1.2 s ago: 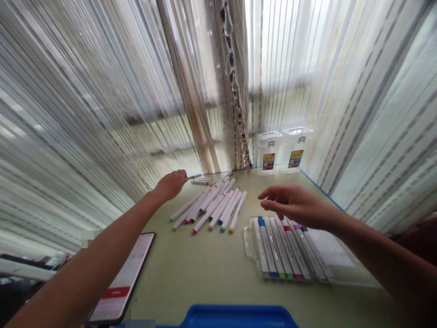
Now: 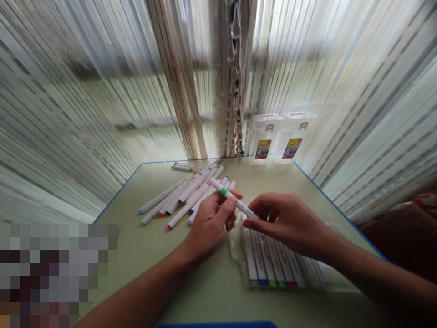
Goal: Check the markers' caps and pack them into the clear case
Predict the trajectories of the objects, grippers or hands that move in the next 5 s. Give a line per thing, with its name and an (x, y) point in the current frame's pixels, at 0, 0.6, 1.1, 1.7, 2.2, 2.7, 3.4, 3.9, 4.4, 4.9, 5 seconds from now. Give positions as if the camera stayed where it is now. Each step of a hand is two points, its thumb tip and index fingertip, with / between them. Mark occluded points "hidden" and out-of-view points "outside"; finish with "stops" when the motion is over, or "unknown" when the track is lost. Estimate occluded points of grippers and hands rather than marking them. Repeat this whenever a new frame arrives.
white marker with a green band: (231, 198) (238, 188) (248, 186) (249, 190) (249, 193) (252, 187) (255, 188) (254, 187) (253, 188) (249, 190) (248, 191)
left hand: (238, 196)/(239, 199) (227, 189)/(230, 185) (226, 188)/(238, 182) (228, 192)/(238, 191) (231, 196)/(239, 196) (238, 198)/(239, 184) (235, 190)/(241, 191) (237, 196)/(239, 187) (234, 193)/(238, 190) (236, 197)/(236, 196) (236, 196)/(236, 196)
right hand: (243, 223)/(247, 223) (260, 186)/(257, 189) (269, 177)/(267, 179) (270, 178)/(267, 180) (269, 178)/(267, 180) (270, 177)/(270, 180) (273, 175)/(273, 179) (275, 174)/(274, 179) (275, 176)/(273, 180) (271, 180)/(271, 185) (271, 181)/(270, 185)

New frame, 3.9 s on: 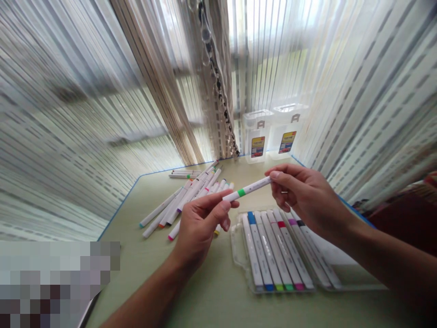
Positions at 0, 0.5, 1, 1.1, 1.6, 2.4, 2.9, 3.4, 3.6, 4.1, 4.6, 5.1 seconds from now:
white marker with a green band: (248, 190) (247, 190) (244, 193) (244, 194) (241, 196) (255, 209) (247, 204) (236, 200) (234, 198) (234, 196) (239, 190) (241, 191)
left hand: (232, 202)/(233, 191) (229, 199)/(233, 194) (231, 201)/(233, 200) (232, 200)/(232, 200) (235, 201)/(235, 198) (247, 212)/(247, 213) (234, 200)/(236, 202) (222, 194)/(225, 198) (219, 193)/(223, 195) (211, 191)/(221, 192) (216, 194)/(225, 188) (222, 194)/(228, 190)
right hand: (268, 173)/(269, 179) (269, 175)/(268, 180) (266, 180)/(266, 185) (265, 181)/(265, 186) (263, 186)/(260, 187) (250, 217)/(255, 212) (250, 212)/(254, 209) (255, 200)/(251, 200) (258, 198)/(252, 195) (263, 191)/(253, 189) (265, 180)/(259, 182) (267, 178)/(262, 182)

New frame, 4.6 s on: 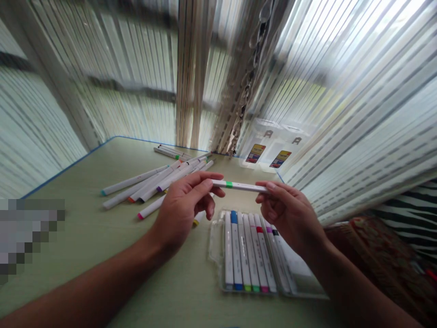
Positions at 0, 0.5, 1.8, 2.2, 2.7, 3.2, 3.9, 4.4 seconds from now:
white marker with a green band: (238, 186) (240, 187) (248, 208) (246, 205) (237, 197) (235, 192) (245, 187) (252, 189)
left hand: (216, 182)/(224, 180) (221, 184)/(226, 183) (240, 212)/(234, 210) (237, 205)/(233, 203) (225, 188)/(227, 190) (211, 181)/(219, 184) (223, 185)/(228, 181) (230, 196)/(236, 188)
right hand: (265, 184)/(258, 185) (268, 183)/(260, 185) (240, 217)/(248, 212) (242, 211)/(248, 210) (249, 203)/(247, 202) (262, 195)/(252, 191) (271, 179)/(260, 184) (280, 174)/(269, 181)

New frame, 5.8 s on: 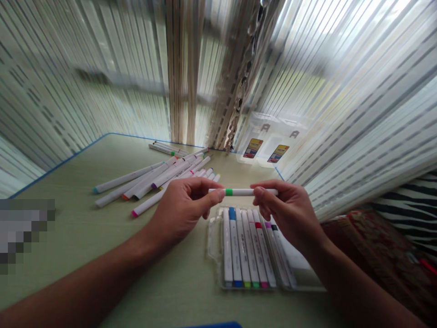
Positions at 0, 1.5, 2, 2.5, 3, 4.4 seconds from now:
white marker with a green band: (240, 192) (243, 204) (236, 199) (232, 193) (229, 189) (237, 185)
left hand: (229, 195)/(228, 192) (232, 198)/(232, 202) (221, 187)/(226, 192) (214, 181)/(218, 184) (210, 179)/(214, 182) (218, 183)/(225, 181)
right hand: (254, 190)/(252, 189) (237, 212)/(238, 206) (241, 203)/(238, 202) (244, 200)/(238, 197) (257, 196)/(246, 189) (265, 177)/(255, 178)

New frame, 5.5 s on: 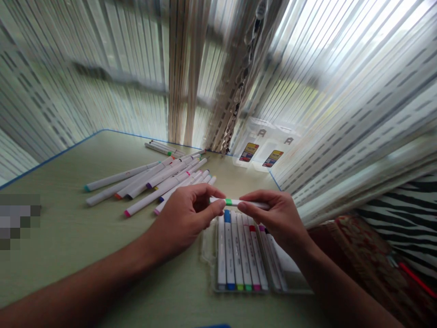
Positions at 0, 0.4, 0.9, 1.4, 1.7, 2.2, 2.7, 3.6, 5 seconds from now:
white marker with a green band: (238, 203) (240, 208) (238, 206) (231, 199) (229, 195) (230, 193) (231, 191) (243, 190) (237, 201)
left hand: (230, 202)/(227, 205) (231, 206)/(229, 207) (229, 201)/(228, 205) (222, 190)/(222, 197) (216, 185)/(218, 191) (213, 183)/(215, 189) (210, 182)/(214, 187) (228, 198)/(237, 188) (227, 198)/(225, 200)
right hand: (235, 210)/(239, 205) (233, 214)/(237, 209) (236, 211)/(237, 209) (241, 201)/(235, 200) (246, 195)/(238, 195) (256, 192)/(243, 191) (260, 187)/(246, 187) (264, 179)/(257, 183) (237, 209)/(240, 202)

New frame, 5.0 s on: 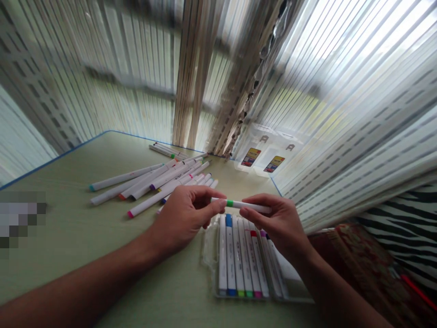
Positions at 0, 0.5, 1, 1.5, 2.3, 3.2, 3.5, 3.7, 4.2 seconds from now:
white marker with a green band: (240, 205) (243, 213) (241, 212) (236, 204) (233, 197) (230, 194) (227, 195) (229, 201) (240, 211)
left hand: (231, 202)/(228, 204) (234, 215)/(233, 213) (232, 207)/(231, 210) (219, 194)/(223, 197) (213, 186)/(217, 192) (216, 180)/(214, 189) (219, 182)/(213, 183) (222, 187)/(217, 186) (230, 199)/(233, 192)
right hand: (240, 213)/(243, 206) (235, 219)/(239, 216) (236, 214)/(239, 216) (240, 210)/(237, 207) (255, 198)/(242, 196) (254, 194)/(239, 196) (246, 197)/(235, 210) (241, 203)/(238, 220) (240, 207)/(239, 223)

